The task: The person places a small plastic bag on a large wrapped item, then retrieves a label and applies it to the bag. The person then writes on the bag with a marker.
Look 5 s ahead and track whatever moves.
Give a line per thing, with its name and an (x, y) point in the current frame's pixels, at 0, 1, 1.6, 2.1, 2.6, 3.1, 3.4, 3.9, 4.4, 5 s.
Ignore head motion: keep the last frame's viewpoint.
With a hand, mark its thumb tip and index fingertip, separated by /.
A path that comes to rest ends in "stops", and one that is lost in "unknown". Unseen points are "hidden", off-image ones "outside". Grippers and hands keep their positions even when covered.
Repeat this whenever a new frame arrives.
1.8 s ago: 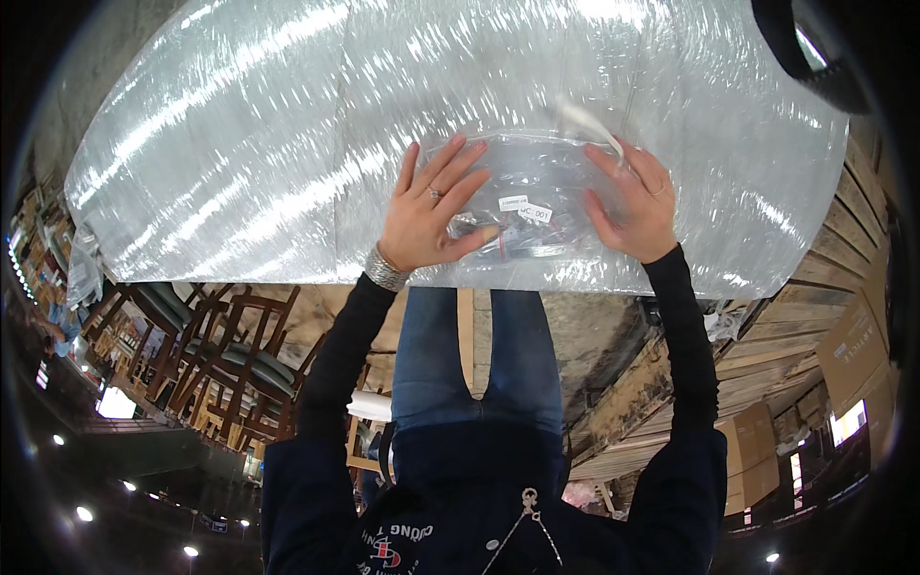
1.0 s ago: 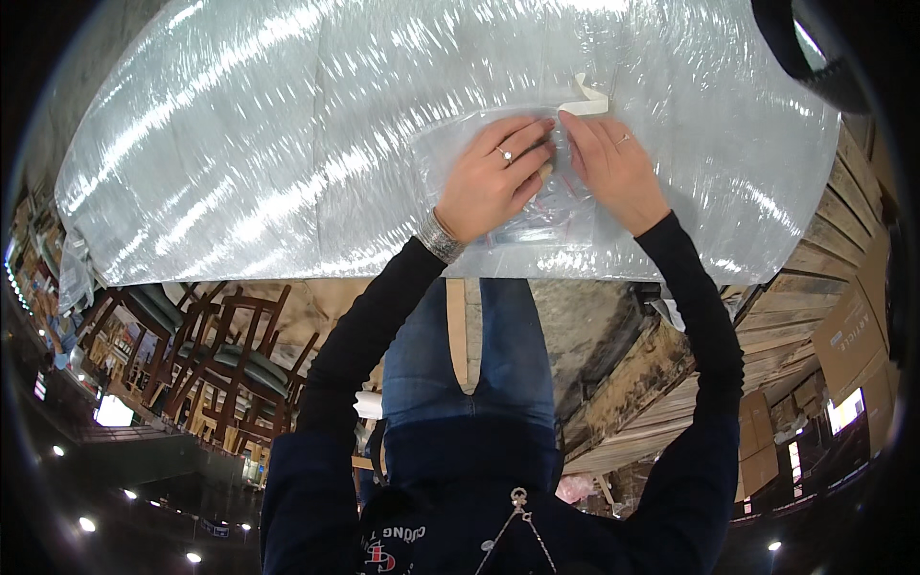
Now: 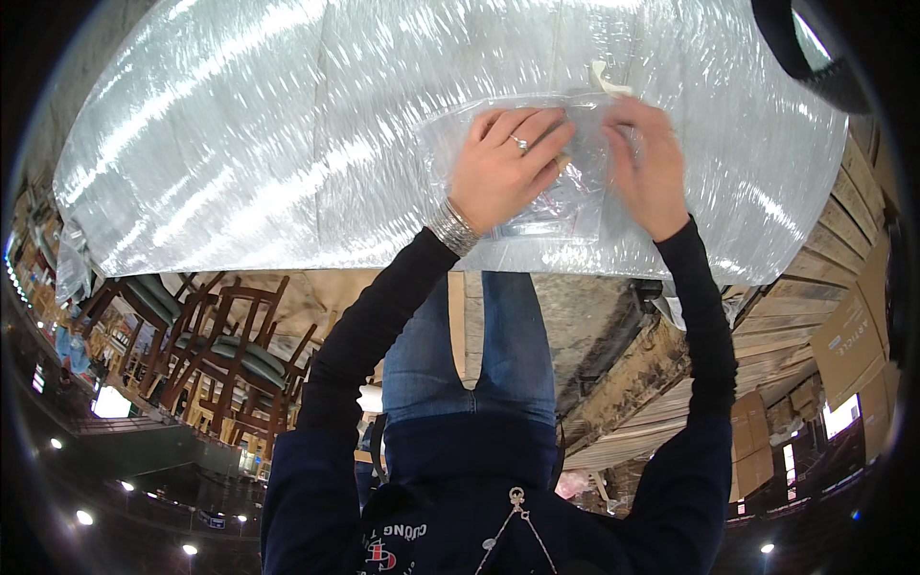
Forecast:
clear plastic bag of hardware: (529, 180) (546, 168) (541, 168) (539, 168) (527, 165) (519, 167) (524, 170) (536, 175) stops
cream strip of label tape: (607, 81) (637, 94) (627, 99) (624, 119) (596, 79) (607, 95) (612, 96) (742, 150) (629, 136) (627, 138)
left hand: (555, 158)/(568, 134) (560, 111)/(559, 107) (555, 101)/(554, 102) (554, 121)/(559, 108) (535, 168)/(545, 148) (493, 162)/(516, 131) (521, 165)/(534, 126) (528, 135)/(535, 125) (535, 108)/(533, 103) (533, 103)/(533, 99)
right hand: (607, 128)/(614, 82) (585, 138)/(647, 105) (571, 134)/(631, 104) (587, 148)/(650, 122) (561, 131)/(560, 89) (561, 133)/(569, 104) (563, 132)/(570, 103) (691, 137)/(740, 149) (558, 142)/(624, 135) (552, 121)/(594, 108)

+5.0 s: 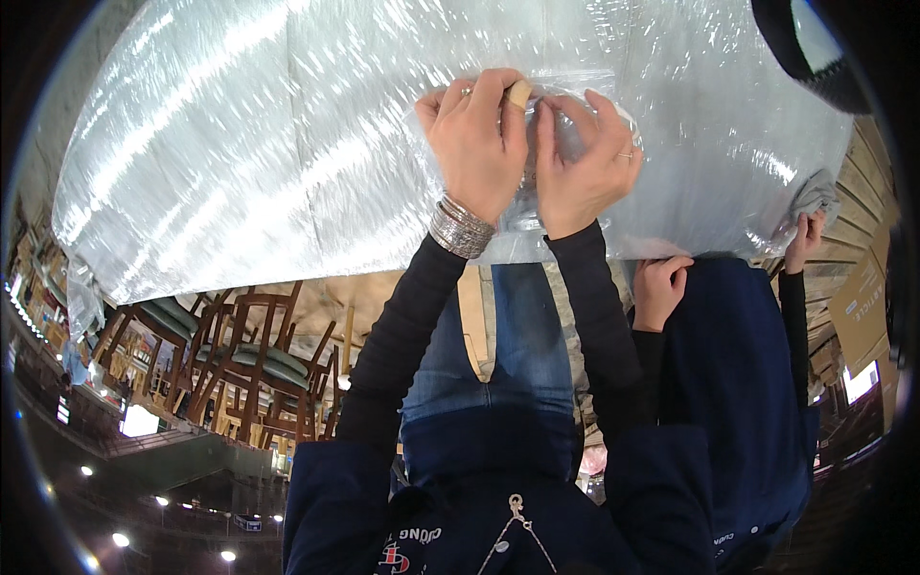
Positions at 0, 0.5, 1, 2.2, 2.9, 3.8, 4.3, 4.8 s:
clear plastic bag of hardware: (529, 161) (517, 176) (522, 174) (520, 176) (514, 175) (520, 188) stops
cream strip of label tape: (627, 119) (650, 335) (601, 210) (517, 151) (589, 16) (627, 112) (505, 132) (503, 130)
left hand: (520, 91)/(520, 85) (453, 181)/(453, 166) (489, 148)/(518, 118) (491, 119)/(473, 83) (421, 124)/(411, 97) (440, 178)/(490, 134) (465, 205)/(497, 145) (481, 197)/(498, 122)
right hand: (544, 107)/(587, 90) (618, 325)/(651, 320) (617, 180)/(619, 163) (548, 171)/(551, 168) (592, 106)/(628, 34) (647, 132)/(647, 98) (526, 149)/(533, 162) (519, 143)/(550, 167)

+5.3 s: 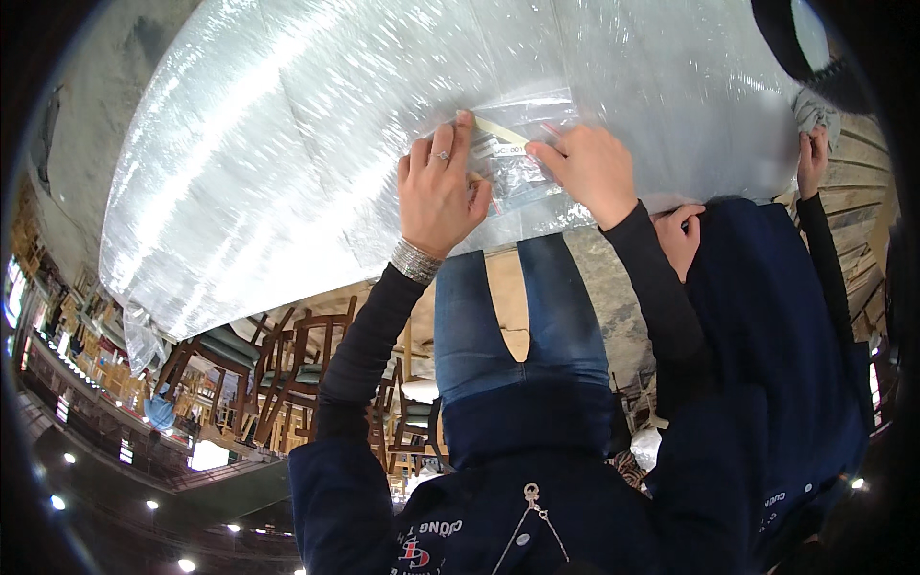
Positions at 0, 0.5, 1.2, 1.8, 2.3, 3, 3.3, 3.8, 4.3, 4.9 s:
clear plastic bag of hardware: (512, 170) (518, 159) (562, 435) (532, 474) (567, 471) (567, 462) (585, 458) (594, 447) (596, 446) (606, 428)
left hand: (476, 180)/(466, 114) (469, 125)/(462, 101) (550, 433)/(568, 387) (531, 473)/(532, 467) (588, 481)/(573, 470) (568, 466)/(567, 462) (584, 464)/(586, 460) (589, 460)/(592, 457) (589, 461)/(593, 456) (606, 440)/(608, 435)
right hand: (530, 155)/(563, 168) (560, 165)/(591, 145) (499, 449)/(503, 464) (528, 482)/(537, 483) (561, 487)/(561, 482) (557, 469)/(556, 467) (573, 468)/(572, 466) (536, 468)/(535, 466) (535, 423)/(532, 419) (529, 436)/(526, 436)

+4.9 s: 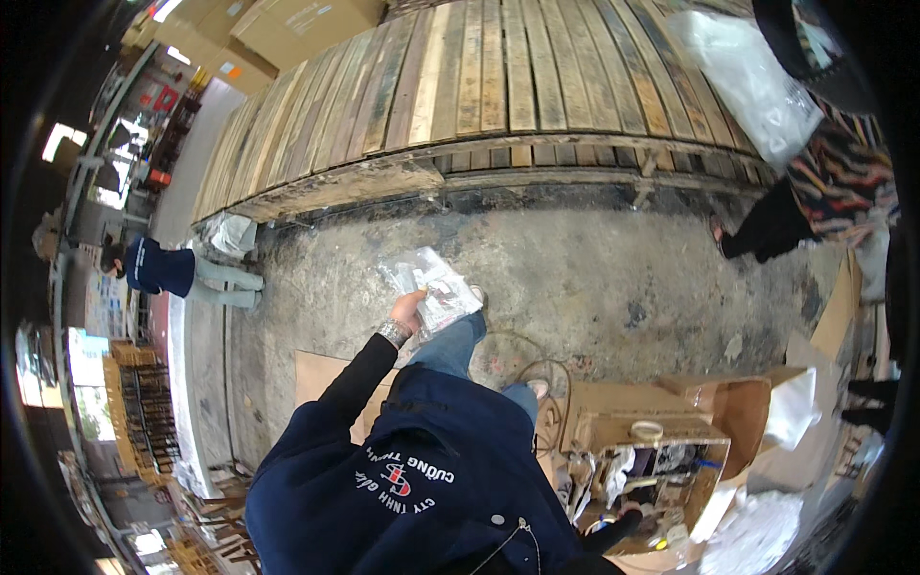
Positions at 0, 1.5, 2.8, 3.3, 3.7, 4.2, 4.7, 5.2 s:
clear plastic bag of hardware: (433, 290) (420, 95) (426, 107) (424, 107) (425, 106) (421, 113) (424, 117) (428, 120)
brown marker pen: hidden (471, 88) (437, 115) (442, 109) (440, 98) (431, 104) stops
brown marker cap: hidden (457, 109) (434, 135) (427, 136) (430, 132) (422, 139) (412, 137) (424, 140)
left hand: (427, 289)/(430, 284) (452, 101)/(457, 114) (435, 136)/(430, 134) (432, 133)/(425, 134) (437, 129)/(426, 133) (434, 133)/(418, 137) (423, 132)/(415, 137) (437, 140)/(422, 141)
right hand: (628, 501)/(633, 509) (458, 86)/(464, 88) (431, 119)/(436, 117) (437, 111)/(439, 112) (434, 101)/(440, 103) (426, 104)/(434, 107) (422, 110)/(426, 109) (422, 110)/(431, 110)

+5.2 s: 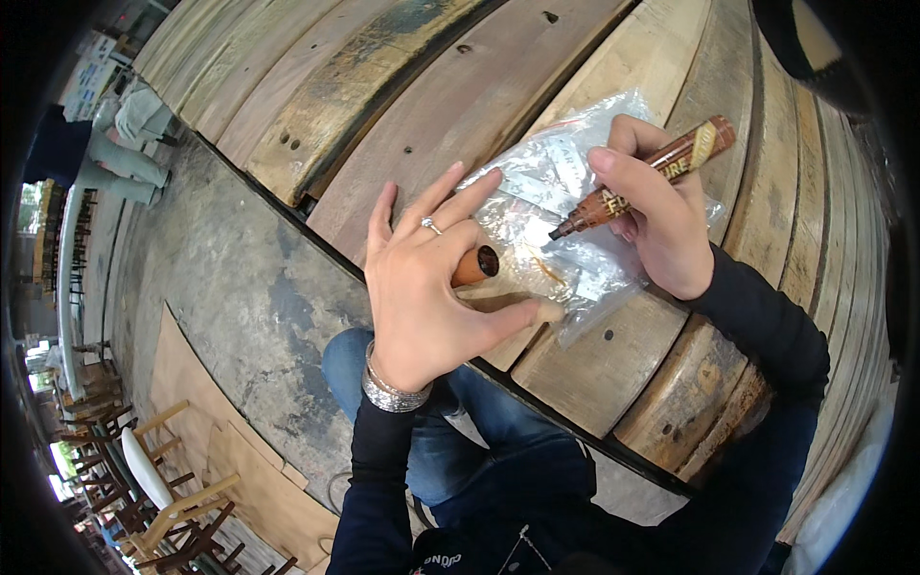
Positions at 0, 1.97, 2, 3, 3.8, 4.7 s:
clear plastic bag of hardware: (572, 216) (592, 229) (593, 227) (612, 227) (600, 215) (601, 225)
brown marker pen: (647, 175) (690, 187) (692, 191) (723, 179) (751, 209) (723, 198)
brown marker cap: (476, 266) (486, 273) (485, 272) (485, 277) (464, 257) (501, 271)
left hand: (524, 304)/(463, 289) (534, 310)/(479, 291) (534, 311)/(479, 292) (527, 308)/(473, 283) (537, 311)/(466, 269) (541, 323)/(488, 287)
right hand: (593, 153)/(627, 193) (630, 175)/(662, 203) (631, 184)/(662, 212) (673, 148)/(692, 177) (701, 172)/(701, 205) (666, 173)/(680, 206)

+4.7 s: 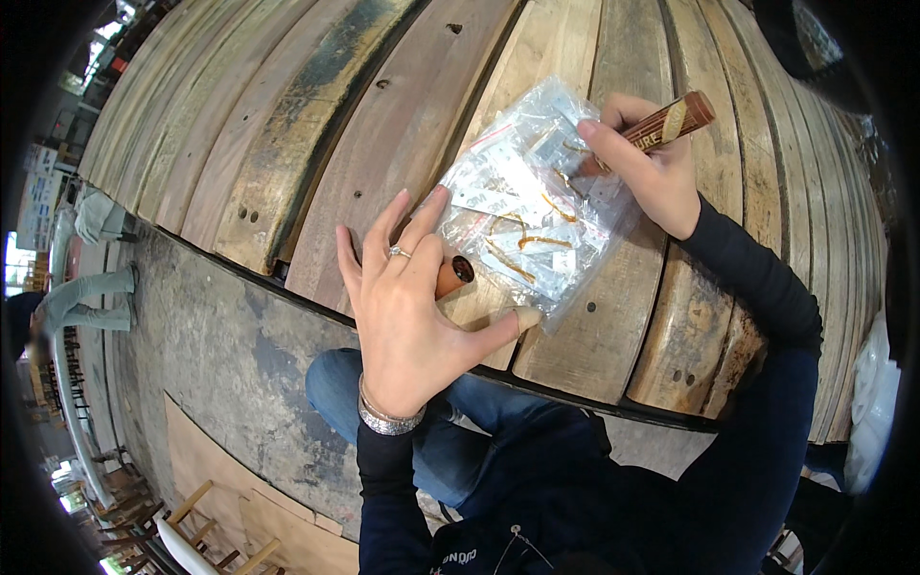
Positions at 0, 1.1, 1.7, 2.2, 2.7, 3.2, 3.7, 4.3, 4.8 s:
clear plastic bag of hardware: (533, 203) (542, 204) (540, 202) (538, 200) (536, 196) (544, 199) (488, 208) (389, 236) (388, 237)
brown marker pen: (644, 137) (674, 119) (647, 123) (659, 136) (636, 117) (645, 100) (613, 101) (341, 216) (386, 256)
brown marker cap: (454, 275) (451, 283) (452, 287) (457, 288) (460, 289) (457, 207) (396, 190) (274, 232) (280, 230)
left hand: (508, 313)/(445, 293) (505, 315)/(447, 299) (504, 317)/(449, 295) (503, 319)/(448, 297) (500, 319)/(446, 295) (446, 222)/(432, 223) (394, 216)/(371, 213) (308, 232)/(282, 246) (311, 228)/(284, 251)
right hand: (579, 133)/(605, 159) (624, 97)/(639, 128) (591, 117)/(612, 140) (600, 122)/(615, 148) (587, 106)/(603, 128) (591, 81)/(578, 64) (517, 105)/(509, 88) (285, 261)/(328, 250) (332, 293)/(354, 274)

